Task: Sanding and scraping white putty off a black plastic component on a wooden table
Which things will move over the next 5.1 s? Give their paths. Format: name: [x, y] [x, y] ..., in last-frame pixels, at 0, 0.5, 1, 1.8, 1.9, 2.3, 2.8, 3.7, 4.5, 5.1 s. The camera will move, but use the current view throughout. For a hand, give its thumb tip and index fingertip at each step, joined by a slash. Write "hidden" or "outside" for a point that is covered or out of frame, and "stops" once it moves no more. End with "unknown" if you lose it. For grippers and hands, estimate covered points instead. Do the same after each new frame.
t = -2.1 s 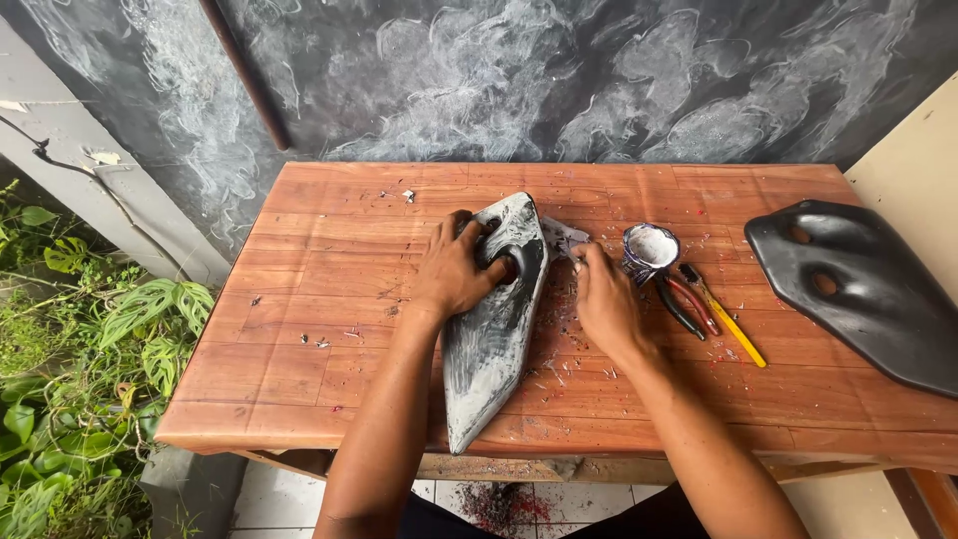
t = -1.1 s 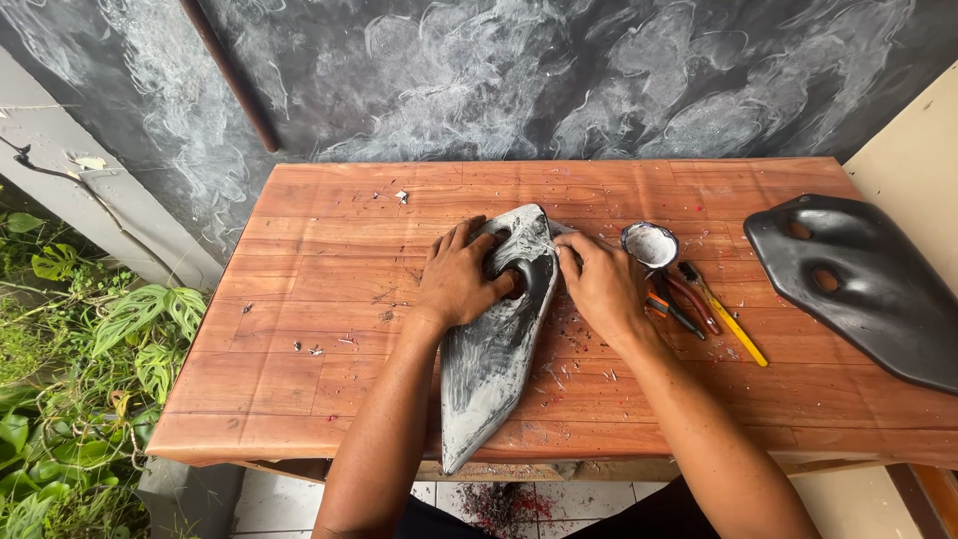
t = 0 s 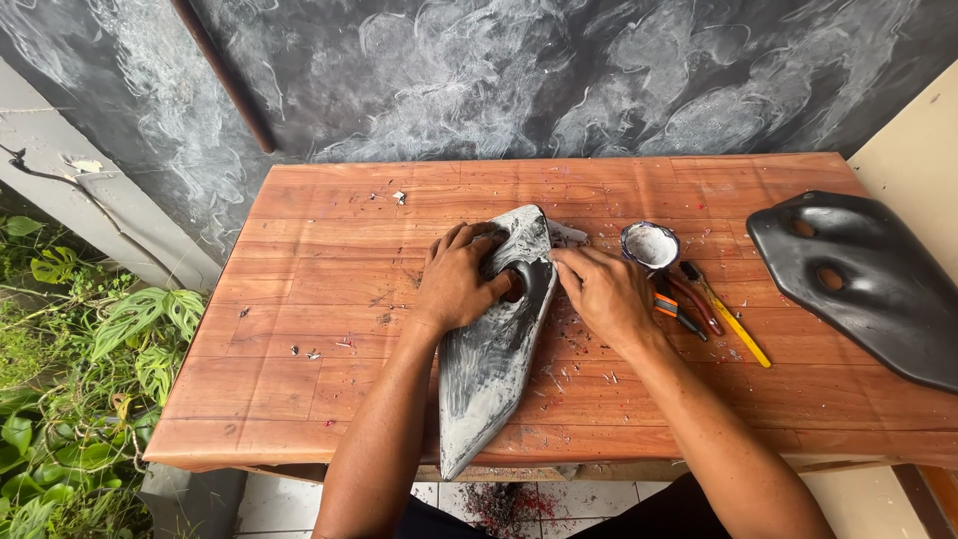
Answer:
left hand: [511, 278]/[502, 246] [511, 278]/[504, 247] [512, 281]/[507, 244] [513, 283]/[522, 266] [514, 284]/[522, 266] [512, 283]/[518, 258] [508, 284]/[515, 261] [514, 285]/[519, 265] [512, 286]/[521, 268] [509, 288]/[522, 250]

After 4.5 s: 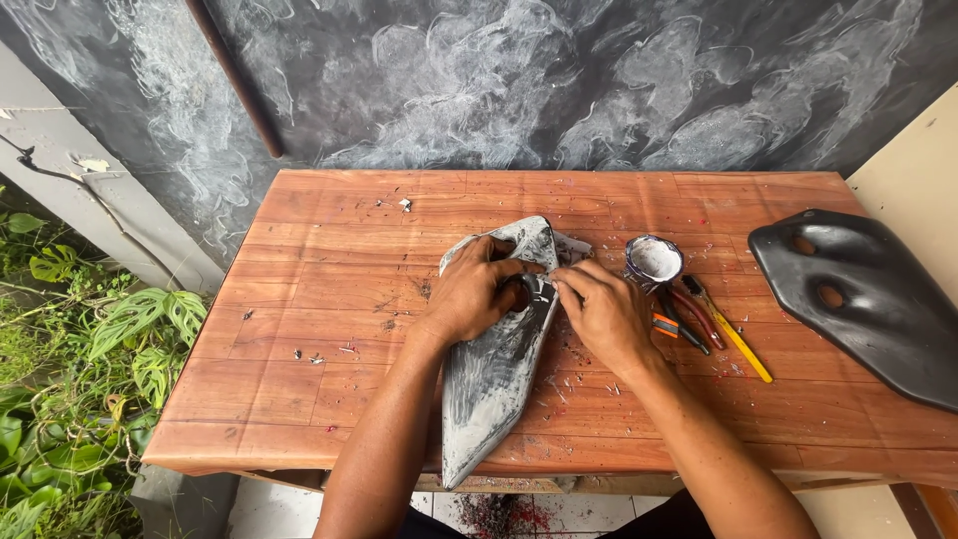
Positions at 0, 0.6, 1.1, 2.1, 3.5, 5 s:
left hand: [517, 293]/[527, 276] [514, 296]/[528, 259] [516, 293]/[536, 256] [514, 293]/[532, 263] [513, 296]/[522, 268] [512, 296]/[523, 273]

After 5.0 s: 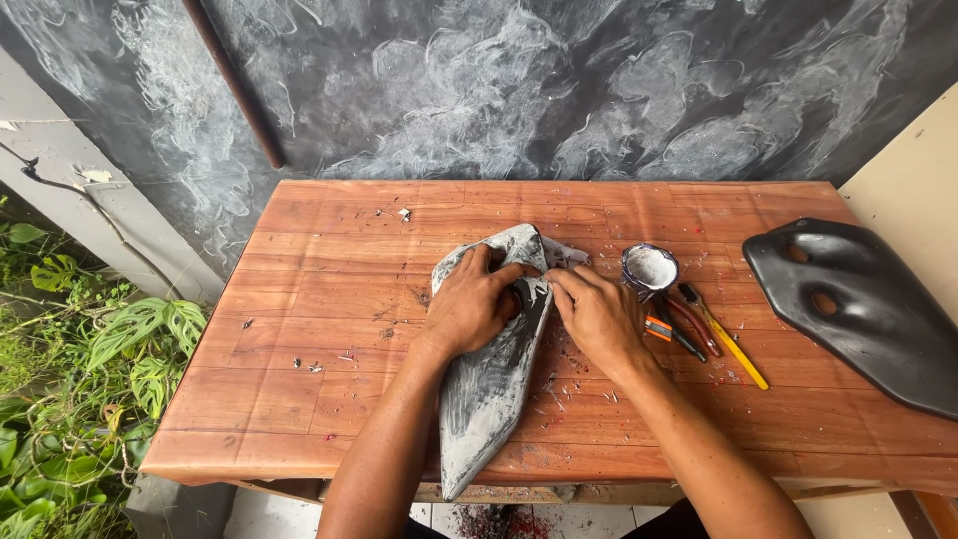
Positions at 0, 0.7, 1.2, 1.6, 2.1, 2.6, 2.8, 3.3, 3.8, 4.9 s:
small metal scraper blade: [542, 279] [545, 277] [545, 287] [541, 299] [540, 283] [536, 296] [541, 290] [546, 272] [547, 278] [545, 289]
left hand: [510, 303]/[521, 280] [512, 303]/[524, 281] [512, 300]/[524, 284] [508, 300]/[523, 281] [509, 302]/[520, 281] [507, 301]/[520, 281] [503, 295]/[514, 274] [542, 320]/[534, 259] [546, 338]/[543, 271] [535, 339]/[534, 283]
right hand: [557, 281]/[547, 268] [566, 278]/[556, 268] [568, 290]/[556, 277] [561, 306]/[550, 291] [557, 288]/[548, 276] [552, 306]/[541, 294] [562, 298]/[550, 284] [566, 278]/[552, 269] [562, 285]/[554, 270] [563, 295]/[547, 282]

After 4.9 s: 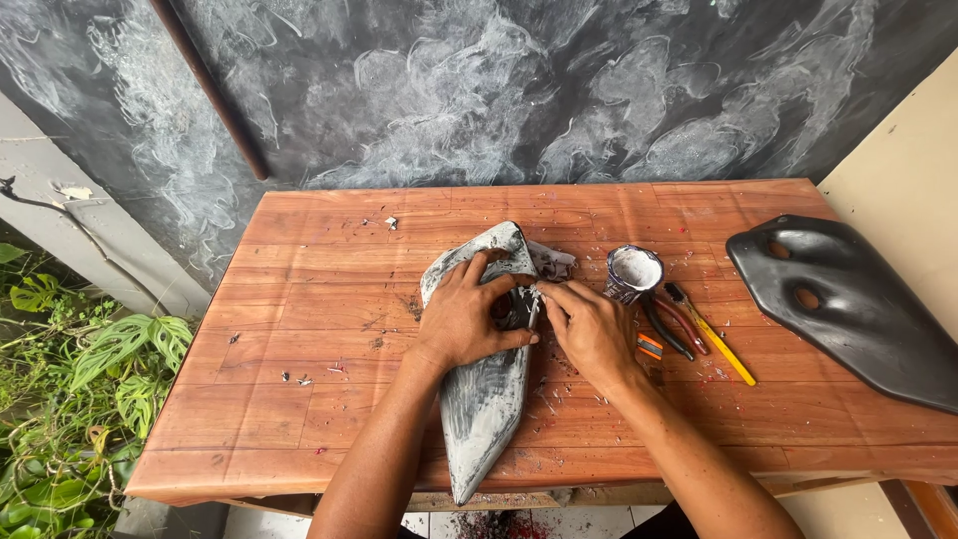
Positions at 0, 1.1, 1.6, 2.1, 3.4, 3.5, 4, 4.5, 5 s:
right hand: [553, 296]/[536, 283] [547, 308]/[532, 299] [544, 315]/[530, 307] [558, 309]/[543, 298] [550, 295]/[540, 284] [549, 297]/[538, 286] [542, 310]/[532, 302] [551, 307]/[538, 298] [542, 314]/[529, 307]

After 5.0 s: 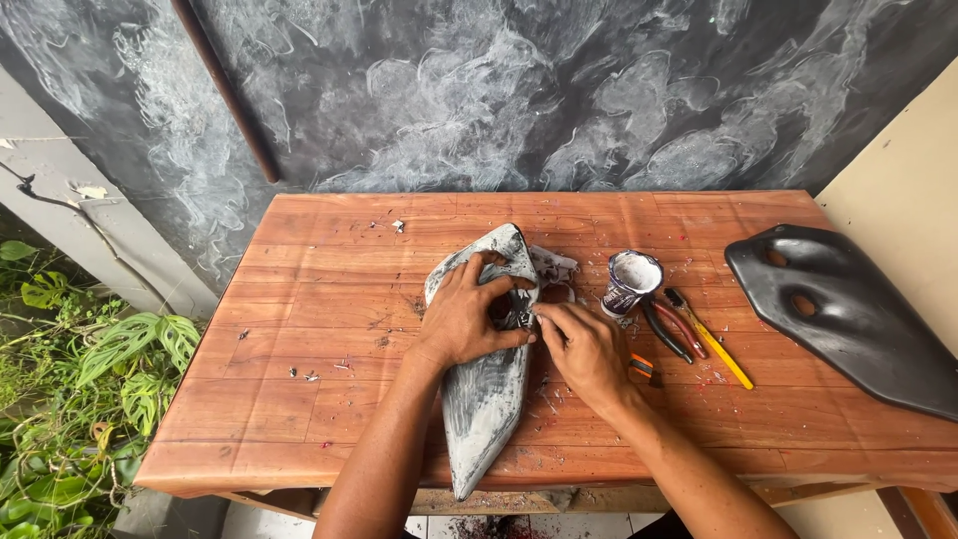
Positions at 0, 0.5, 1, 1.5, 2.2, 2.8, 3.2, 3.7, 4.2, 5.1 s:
small metal scraper blade: [530, 308] [532, 305] [528, 315] [530, 307] [531, 301] [525, 314] [533, 278] [531, 279] [532, 284] [528, 277]
right hand: [545, 317]/[532, 310] [552, 315]/[537, 303] [543, 323]/[530, 314] [546, 314]/[535, 306] [549, 310]/[535, 298] [542, 322]/[528, 314] [552, 287]/[542, 279] [544, 286]/[534, 280] [546, 290]/[535, 284] [541, 282]/[532, 277]

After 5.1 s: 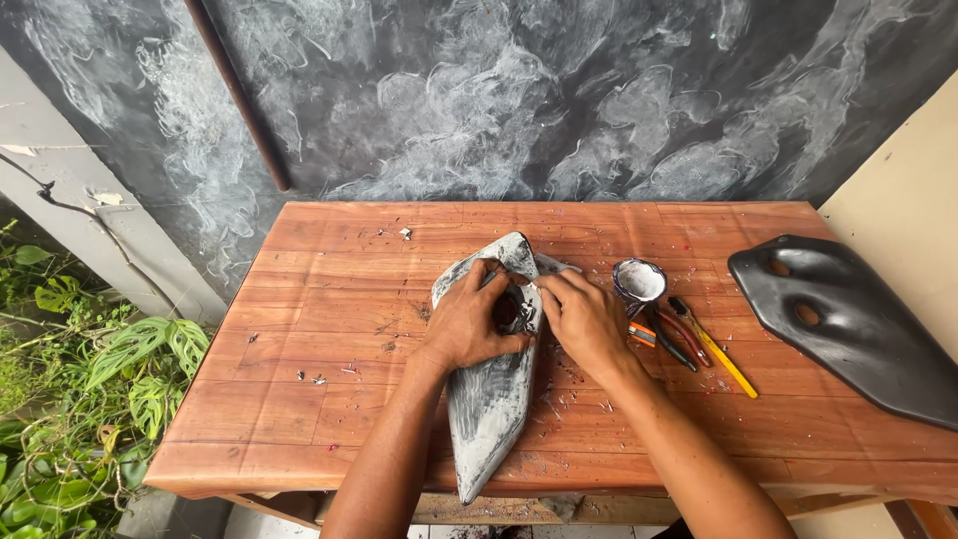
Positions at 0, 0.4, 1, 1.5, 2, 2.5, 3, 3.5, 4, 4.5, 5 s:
small metal scraper blade: [531, 284] [531, 297] [537, 296] [537, 303] [536, 314] [541, 297] [541, 300] [535, 312] [541, 302] [535, 307] [526, 334]
left hand: [522, 343]/[514, 289] [523, 344]/[520, 292] [529, 349]/[523, 299] [527, 349]/[522, 300] [527, 348]/[522, 305] [525, 351]/[518, 300] [524, 352]/[524, 301] [522, 350]/[519, 305] [522, 351]/[518, 301] [520, 350]/[518, 303] [522, 352]/[516, 313]
right hand: [544, 290]/[535, 285] [543, 299]/[534, 298] [553, 299]/[545, 290] [551, 306]/[541, 299] [550, 326]/[541, 320] [558, 309]/[548, 300] [557, 310]/[544, 299] [554, 321]/[540, 313] [559, 310]/[549, 302] [550, 312]/[541, 303] [541, 338]/[529, 330]

